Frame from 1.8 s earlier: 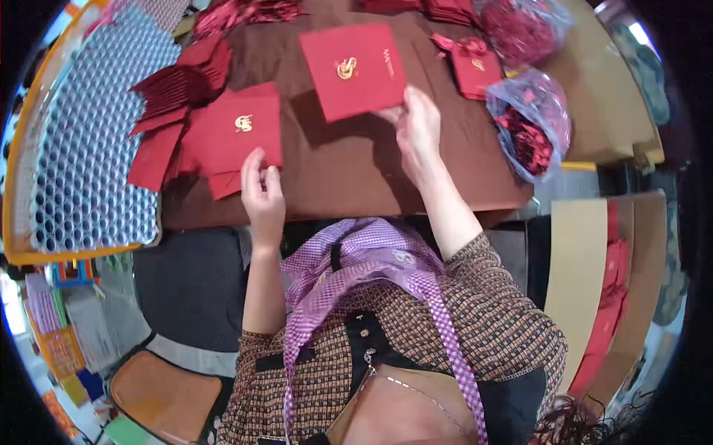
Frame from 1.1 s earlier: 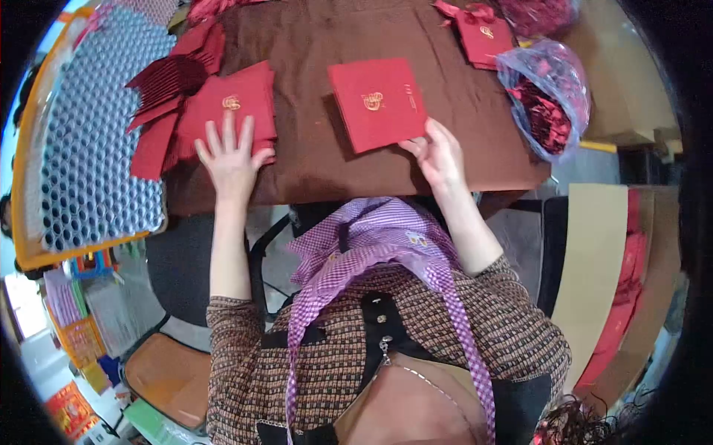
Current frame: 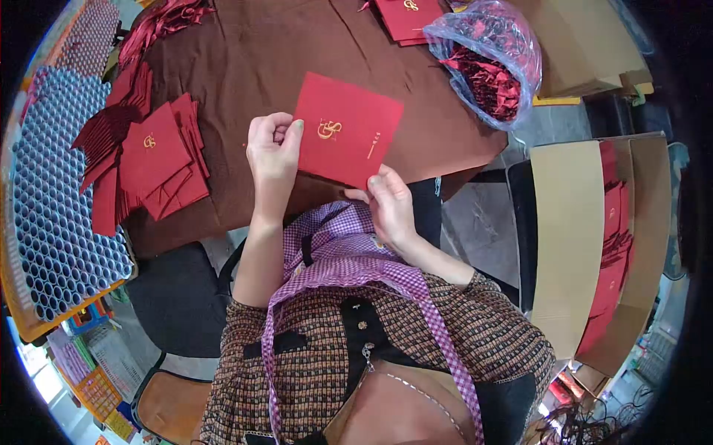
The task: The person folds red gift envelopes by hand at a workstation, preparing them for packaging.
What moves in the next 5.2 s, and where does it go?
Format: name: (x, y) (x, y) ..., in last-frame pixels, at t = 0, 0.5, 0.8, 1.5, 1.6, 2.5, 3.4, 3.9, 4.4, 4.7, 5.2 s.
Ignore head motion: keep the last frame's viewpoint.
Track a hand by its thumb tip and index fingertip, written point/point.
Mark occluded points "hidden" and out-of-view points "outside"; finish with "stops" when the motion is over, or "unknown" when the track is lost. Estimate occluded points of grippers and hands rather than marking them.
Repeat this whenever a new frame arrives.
red satin ribbon: hidden hidden hidden hidden hidden hidden hidden (388, 131) (440, 194) (415, 191) (407, 192)
left hand: (297, 122)/(291, 120) (297, 121)/(290, 103) (249, 292)/(251, 289) (274, 278)/(275, 275) (273, 284)/(274, 281) (261, 351)/(262, 349) (254, 276)/(260, 273) (337, 154)/(352, 125) (303, 108)/(301, 103) (325, 101)/(316, 99) (322, 112)/(319, 108)
right hand: (374, 175)/(364, 163) (356, 177)/(351, 176) (428, 238)/(432, 250) (438, 292)/(428, 289) (440, 297)/(430, 297) (432, 313)/(422, 303) (436, 65)/(436, 63) (315, 200)/(307, 191) (489, 147)/(474, 138) (379, 112)/(380, 107) (375, 114)/(374, 107)

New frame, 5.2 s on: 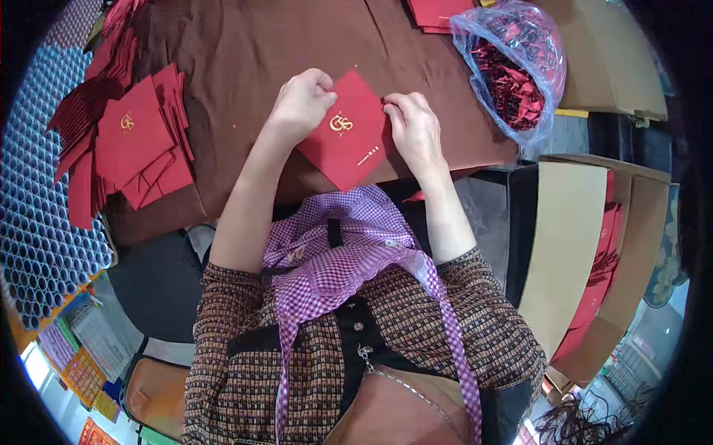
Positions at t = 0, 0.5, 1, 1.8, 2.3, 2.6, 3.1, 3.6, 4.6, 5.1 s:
red paper gift bag with gold logo: (346, 130) (346, 140) (344, 142) (342, 148) (346, 143) (347, 143) (347, 143) (354, 146) (350, 148) (350, 154)
red satin ribbon: (416, 196) (358, 106) (356, 108) (355, 113) (384, 175) (380, 174) (382, 172) (388, 170) (385, 184) (393, 180)
left hand: (331, 96)/(327, 91) (336, 103)/(335, 95) (340, 109)/(338, 99) (343, 111)/(342, 103) (341, 108)/(342, 101) (340, 109)/(341, 98) (345, 110)/(337, 100) (349, 109)/(354, 106) (343, 115)/(352, 104) (345, 112)/(350, 98)
right hand: (391, 107)/(391, 98) (367, 110)/(373, 108) (361, 114)/(371, 113) (360, 117)/(370, 115) (364, 112)/(368, 110) (359, 113)/(366, 110) (363, 110)/(370, 107) (367, 106)/(373, 103) (367, 116)/(370, 100) (367, 120)/(370, 105)

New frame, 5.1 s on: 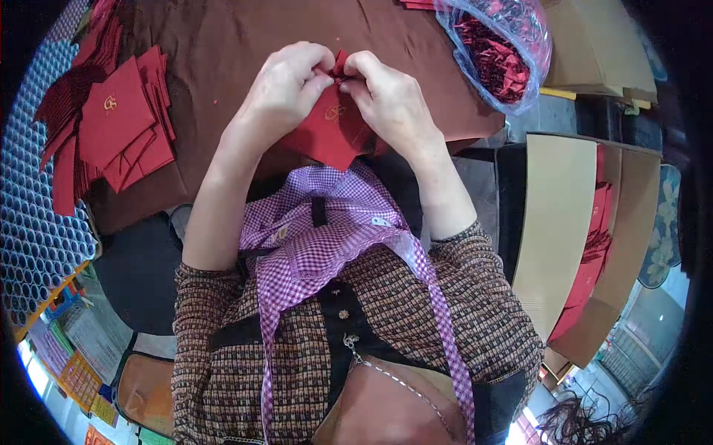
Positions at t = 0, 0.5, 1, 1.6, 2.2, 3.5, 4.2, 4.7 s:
red paper gift bag with gold logo: (332, 120) (334, 124) (322, 135) (321, 116) (309, 105) (308, 122) (318, 117) (313, 100)
red satin ribbon: (377, 142) (381, 142) (378, 140) (379, 127) (351, 81) (325, 126) (322, 113) (345, 68)
left hand: (326, 74)/(331, 62) (327, 80)/(329, 73) (309, 76)/(312, 80) (291, 107)/(289, 87) (262, 95)/(267, 85) (273, 115)/(282, 93) (274, 110)/(276, 99) (269, 99)/(271, 95)
right hand: (349, 83)/(351, 67) (349, 82)/(356, 70) (348, 87)/(354, 76) (350, 64)/(355, 60) (379, 117)/(364, 86) (302, 78)/(301, 71) (304, 68)/(297, 60) (298, 105)/(301, 96)

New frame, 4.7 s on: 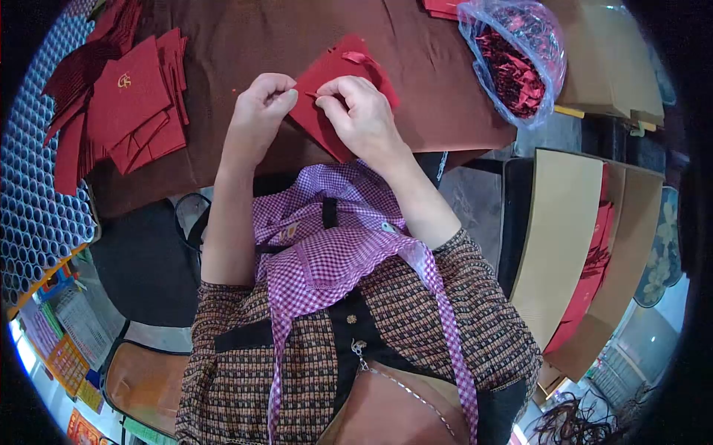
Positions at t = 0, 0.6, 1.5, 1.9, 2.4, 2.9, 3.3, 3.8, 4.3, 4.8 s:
red paper gift bag with gold logo: (338, 98) (334, 93) (344, 97) (345, 93) (349, 94) (353, 94) (348, 89) (351, 100) (347, 106) (345, 107)
red satin ribbon: (373, 69) (371, 68) (367, 71) (366, 72) (367, 72) (374, 72) (372, 67) (354, 67) (333, 117) (347, 123)
left hand: (292, 92)/(294, 89) (302, 98)/(297, 88) (302, 100)/(304, 93) (300, 99)/(304, 92) (301, 100)/(306, 90) (305, 104)/(310, 95) (306, 104)/(309, 98) (314, 98)/(315, 88) (311, 93)/(317, 83) (294, 102)/(309, 69)
right hand: (323, 101)/(326, 92) (322, 99)/(331, 98) (322, 100)/(329, 103) (314, 104)/(324, 105) (314, 101)/(313, 104) (327, 101)/(330, 99) (331, 107)/(324, 76) (339, 100)/(334, 87) (335, 101)/(332, 93) (347, 103)/(345, 94)

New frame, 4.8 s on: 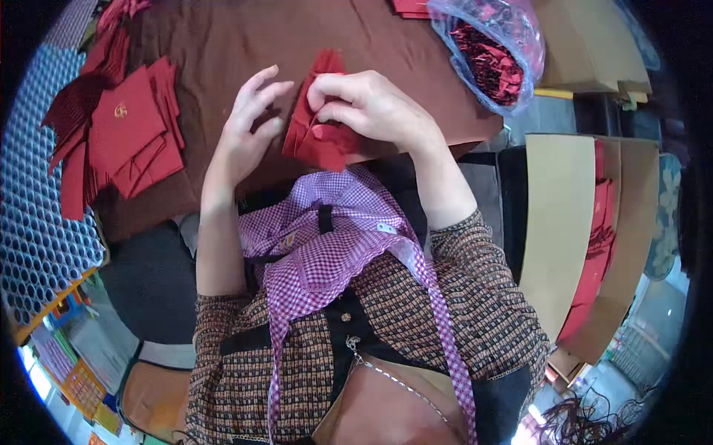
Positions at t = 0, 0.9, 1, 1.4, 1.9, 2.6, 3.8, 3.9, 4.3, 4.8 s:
red paper gift bag with gold logo: (323, 117) (306, 103) (308, 104) (301, 109) (298, 110) (292, 131) (294, 139) (294, 140) (293, 140) (292, 145)
red satin ribbon: (326, 131) hidden hidden hidden (321, 71) (312, 79) stops
red satin ribbon: hidden hidden hidden hidden hidden (343, 137) (378, 113) (378, 113) (379, 115) (378, 119)
left hand: (277, 117)/(287, 85) (268, 78)/(262, 70) (269, 77)/(263, 71) (255, 95)/(255, 83) (265, 98)/(262, 89) (263, 111)/(267, 103) (284, 111)/(278, 91) (284, 111)/(280, 92) (286, 113)/(278, 100) (289, 110)/(283, 101)
right hand: (324, 113)/(322, 105) (487, 54)/(482, 45) (478, 48)/(474, 37) (456, 34)/(456, 34) (436, 26)/(441, 24) (324, 84)/(325, 72) (307, 107)/(310, 102) (307, 106)/(311, 102) (303, 109)/(311, 105) (300, 111)/(309, 107)

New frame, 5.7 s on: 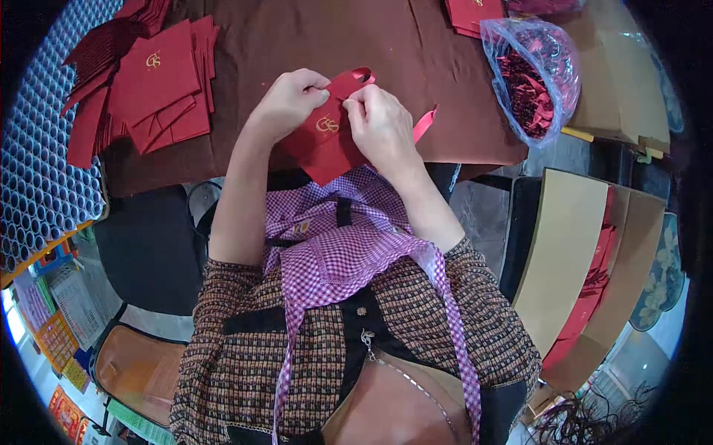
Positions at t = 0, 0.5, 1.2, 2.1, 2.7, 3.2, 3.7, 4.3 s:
left hand: (324, 93)/(326, 87) (328, 97)/(332, 93) (334, 95)/(331, 87) (329, 100)/(333, 93) (331, 98)/(335, 91) (334, 96)/(337, 90) (331, 89)/(333, 79) (337, 93)/(343, 85)

